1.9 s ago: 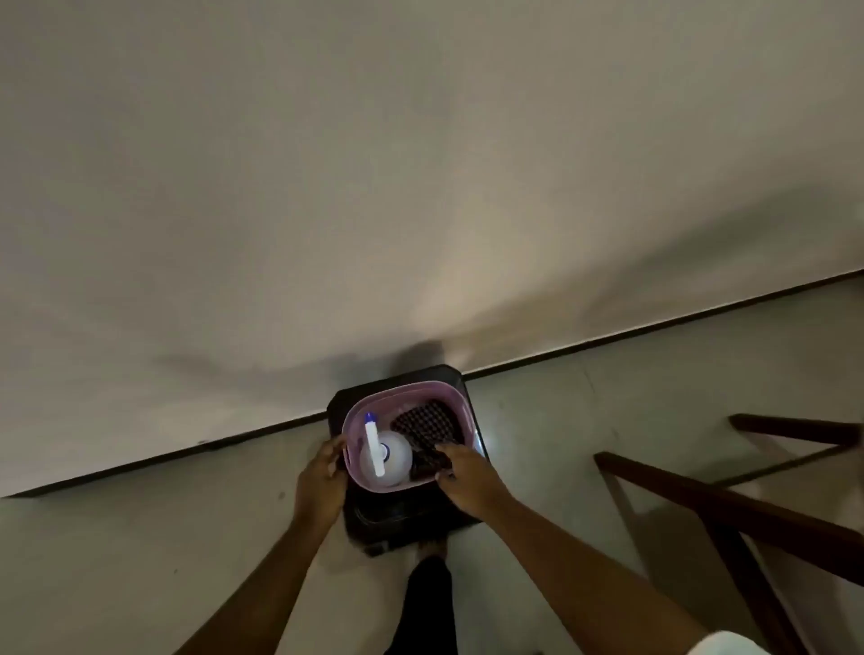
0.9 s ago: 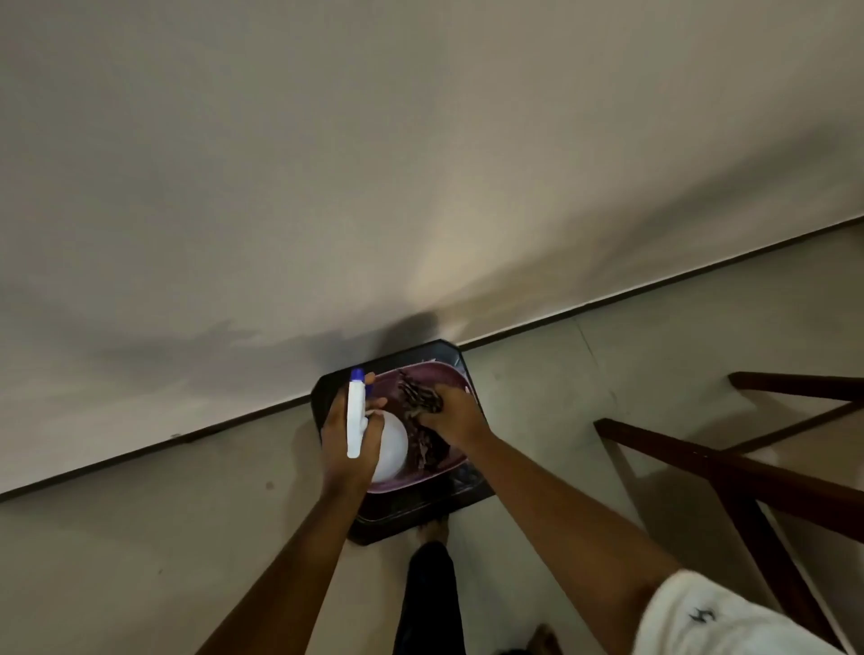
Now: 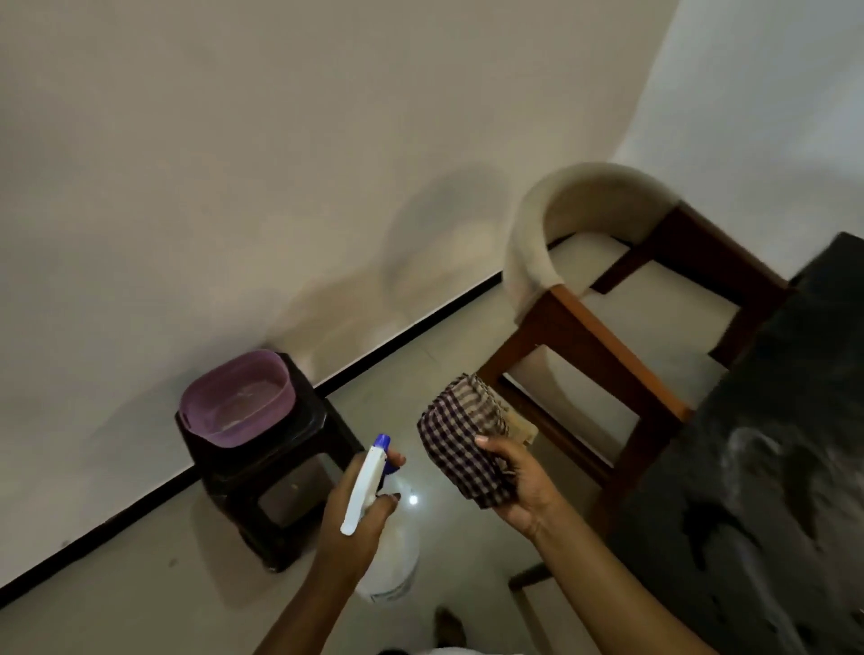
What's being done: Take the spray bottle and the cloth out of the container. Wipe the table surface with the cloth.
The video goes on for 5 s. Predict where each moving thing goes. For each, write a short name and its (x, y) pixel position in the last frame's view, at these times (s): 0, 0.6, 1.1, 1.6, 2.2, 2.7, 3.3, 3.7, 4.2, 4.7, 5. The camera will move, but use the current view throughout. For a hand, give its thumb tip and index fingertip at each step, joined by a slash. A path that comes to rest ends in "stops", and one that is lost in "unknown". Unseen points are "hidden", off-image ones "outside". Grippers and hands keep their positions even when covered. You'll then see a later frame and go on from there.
white spray bottle with blue nozzle: (381, 533) outside outside outside outside outside outside outside outside outside outside
checkered cloth: (470, 438) outside hidden outside outside outside outside outside outside outside outside
left hand: (392, 494)/(399, 459) outside outside outside outside outside outside outside outside outside outside
right hand: (470, 449)/(459, 432) outside unknown

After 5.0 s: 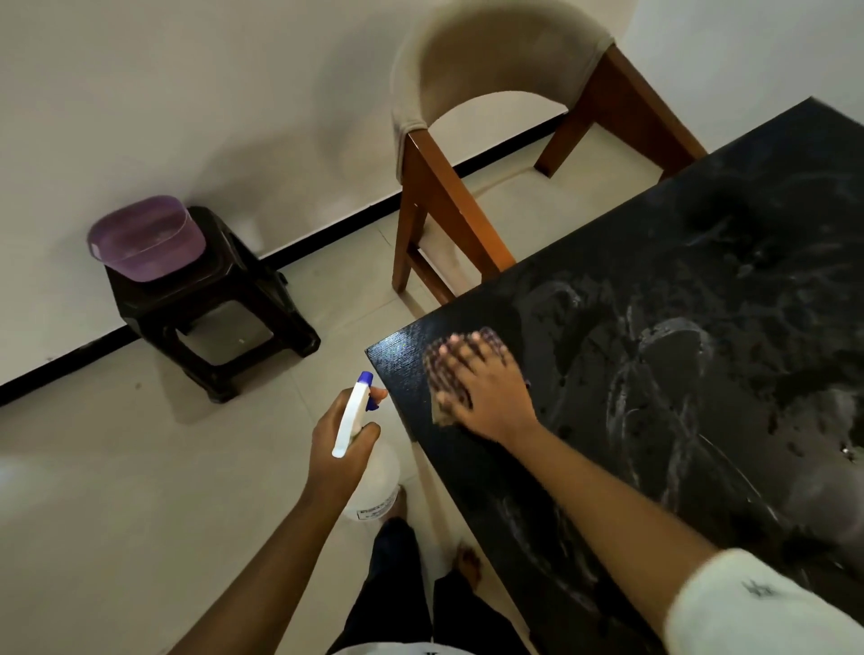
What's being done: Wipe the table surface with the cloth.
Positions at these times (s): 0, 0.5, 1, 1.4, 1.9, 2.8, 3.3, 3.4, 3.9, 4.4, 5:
white spray bottle with blue nozzle: (367, 467) (381, 483) (376, 480) (394, 478) (413, 506) (451, 545) (465, 564) (463, 551) outside outside outside
checkered cloth: (468, 374) (490, 336) (473, 483) (508, 357) (519, 398) (560, 408) (561, 410) (557, 376) (549, 613) outside outside
left hand: (379, 424)/(381, 392) (394, 437)/(388, 401) (388, 437)/(385, 407) (406, 435)/(401, 402) (424, 459)/(424, 427) (464, 497)/(460, 463) (480, 513)/(480, 477) (482, 501)/(477, 467) outside/(484, 606) outside outside
right hand: (443, 393)/(447, 350) (464, 343)/(474, 302) (461, 530)/(447, 476) (485, 367)/(494, 329) (501, 406)/(503, 364) (540, 419)/(548, 377) (546, 415)/(552, 375) (538, 379)/(550, 341) (550, 604)/(535, 575) outside outside

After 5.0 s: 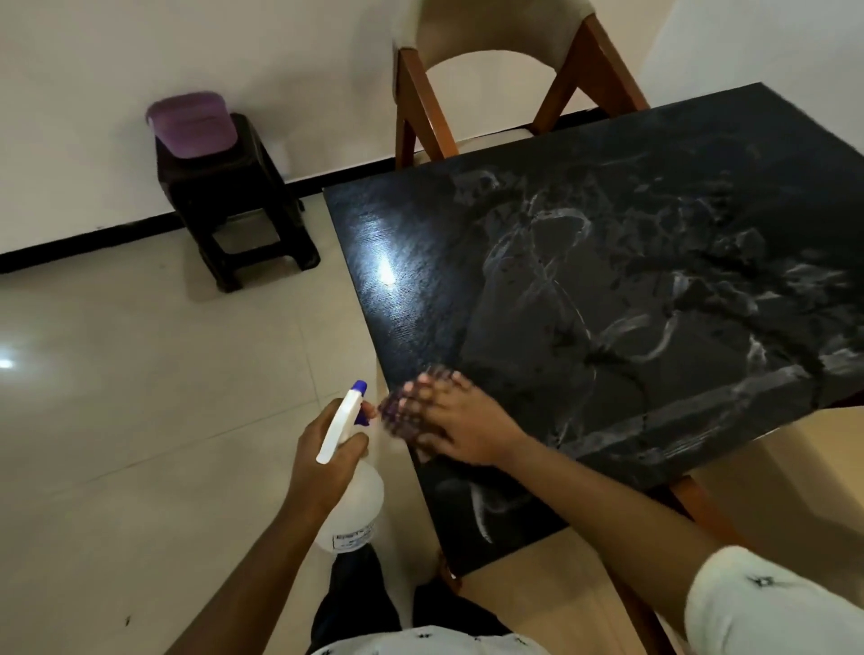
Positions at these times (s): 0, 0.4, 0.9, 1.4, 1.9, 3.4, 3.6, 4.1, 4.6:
white spray bottle with blue nozzle: (350, 485) (361, 491) (360, 498) (343, 483) (347, 482) (372, 535) (362, 555) (377, 639) (453, 434)
checkered cloth: (424, 408) (429, 385) (433, 373) (438, 364) (439, 386) (485, 470) (501, 430) (501, 554) (583, 302)
left hand: (362, 441)/(375, 413) (367, 445)/(373, 415) (366, 450)/(362, 422) (352, 434)/(337, 410) (350, 436)/(335, 410) (374, 485)/(363, 453) (362, 504)/(358, 465) (390, 564)/(408, 511) (471, 363)/(478, 351)
right hand: (421, 438)/(405, 405) (416, 413)/(401, 377) (425, 398)/(412, 362) (426, 387)/(419, 354) (433, 410)/(422, 376) (487, 494)/(469, 455) (488, 447)/(484, 412) (513, 570)/(486, 542) (589, 296)/(579, 282)

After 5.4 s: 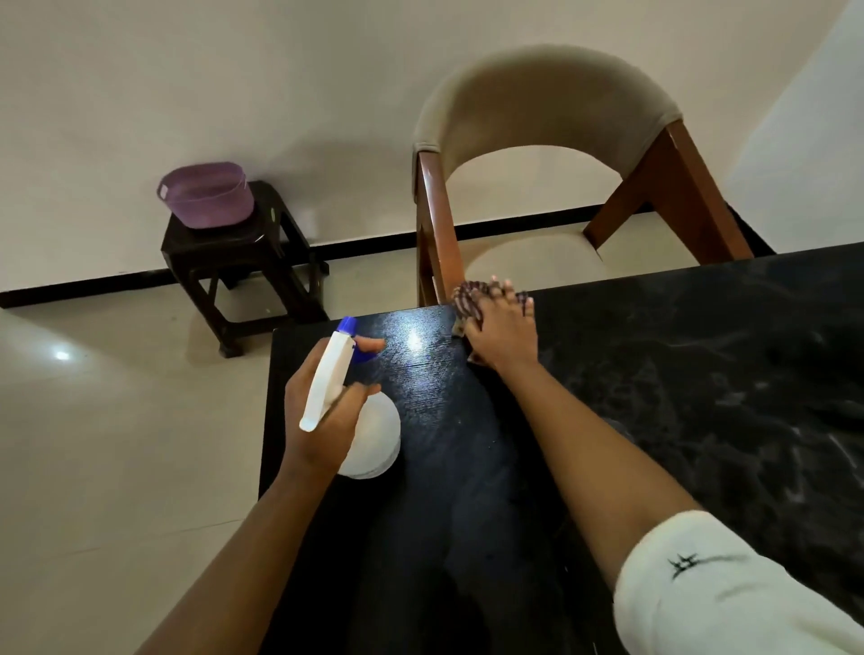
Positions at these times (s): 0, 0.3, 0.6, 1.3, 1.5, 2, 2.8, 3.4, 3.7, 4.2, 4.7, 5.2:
white spray bottle with blue nozzle: (356, 416) (364, 379) (358, 366) (356, 358) (350, 364) (351, 360) (347, 357) (344, 363) (338, 376) (341, 538) outside outside
checkered cloth: (487, 312) (410, 334) (440, 311) (434, 379) (468, 315) (452, 381) (501, 356) (505, 383) (462, 488) (463, 519) (482, 550) (629, 487)
left hand: (360, 381)/(366, 339) (374, 344)/(358, 310) (361, 336)/(361, 301) (359, 325)/(358, 298) (353, 326)/(345, 302) (354, 328)/(353, 300) (347, 327)/(346, 300) (344, 331)/(336, 304) (339, 346)/(341, 311) (367, 457)/(374, 449) (356, 610)/(381, 560) outside
right hand: (469, 314)/(478, 285) (396, 344)/(386, 316) (424, 317)/(424, 295) (421, 400)/(416, 366) (449, 321)/(460, 294) (442, 394)/(445, 359) (481, 361)/(506, 333) (484, 390)/(508, 360) (449, 515)/(446, 458) (452, 551)/(444, 488) (467, 580)/(459, 518) (632, 472)/(625, 450)

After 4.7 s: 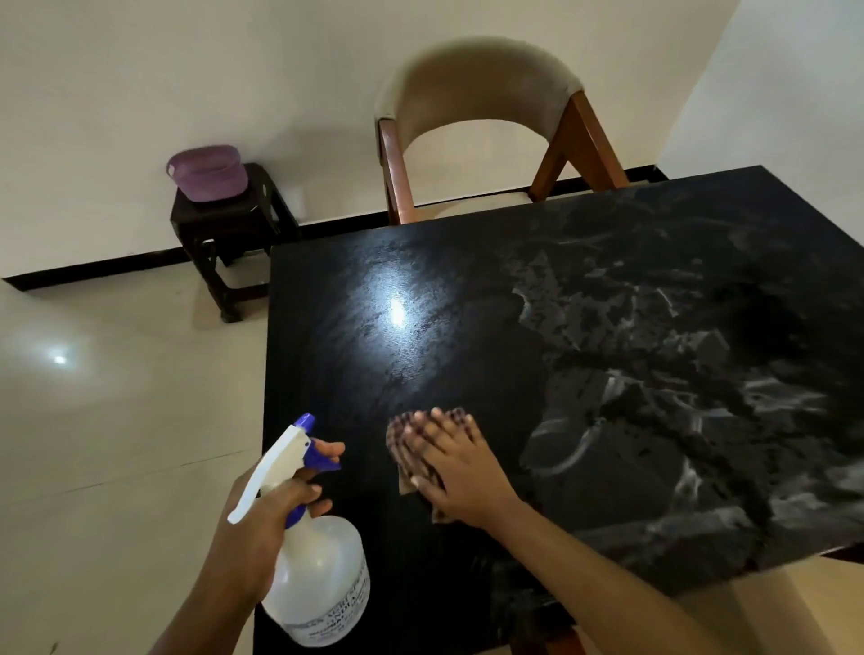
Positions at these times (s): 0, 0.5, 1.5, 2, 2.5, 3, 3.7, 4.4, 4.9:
white spray bottle with blue nozzle: (308, 550) outside outside outside outside outside outside outside (271, 611)
checkered cloth: (431, 452) (552, 386) (413, 638) (463, 628) (496, 563) (567, 553) outside (499, 494) (379, 546)
left hand: (312, 486)/(333, 446) (357, 587)/(383, 564) outside outside/(330, 635) (324, 613)/(324, 576) (339, 634)/(339, 601) outside/(354, 645) (298, 637)/(313, 591) (249, 560)/(263, 519)
right hand: (418, 476)/(410, 429) (554, 372)/(549, 356) outside/(393, 627) outside/(428, 600) (483, 601)/(472, 533) (549, 574)/(553, 514) outside (477, 515)/(475, 461) (377, 583)/(351, 544)

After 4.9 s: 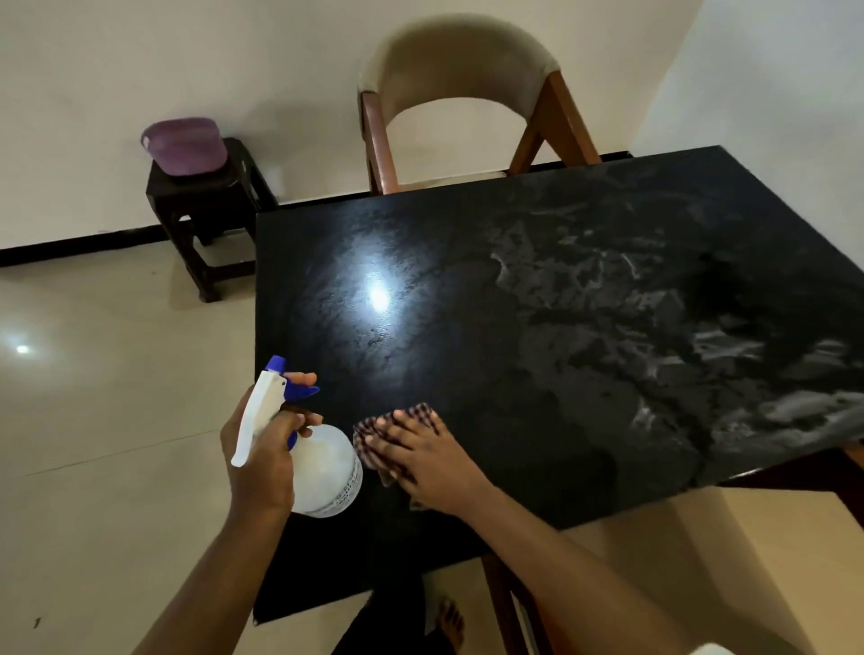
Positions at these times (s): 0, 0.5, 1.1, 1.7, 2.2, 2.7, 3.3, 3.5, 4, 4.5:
white spray bottle with blue nozzle: (309, 454) (348, 517) outside outside outside outside outside (566, 622) (490, 508) (500, 400)
checkered cloth: (398, 444) (559, 438) (611, 592) outside outside outside (782, 601) (702, 533) (644, 554) (592, 388)
left hand: (292, 416)/(306, 377) (343, 471)/(356, 437) (455, 654)/(480, 654) outside outside outside outside (570, 545)/(595, 512) (486, 449)/(530, 422) (498, 367)/(532, 327)
right hand: (394, 472)/(374, 441) (550, 458)/(543, 413) (606, 573)/(602, 534) outside outside outside (754, 624)/(759, 560) (667, 554)/(680, 497) (611, 587)/(616, 516) (570, 395)/(573, 359)

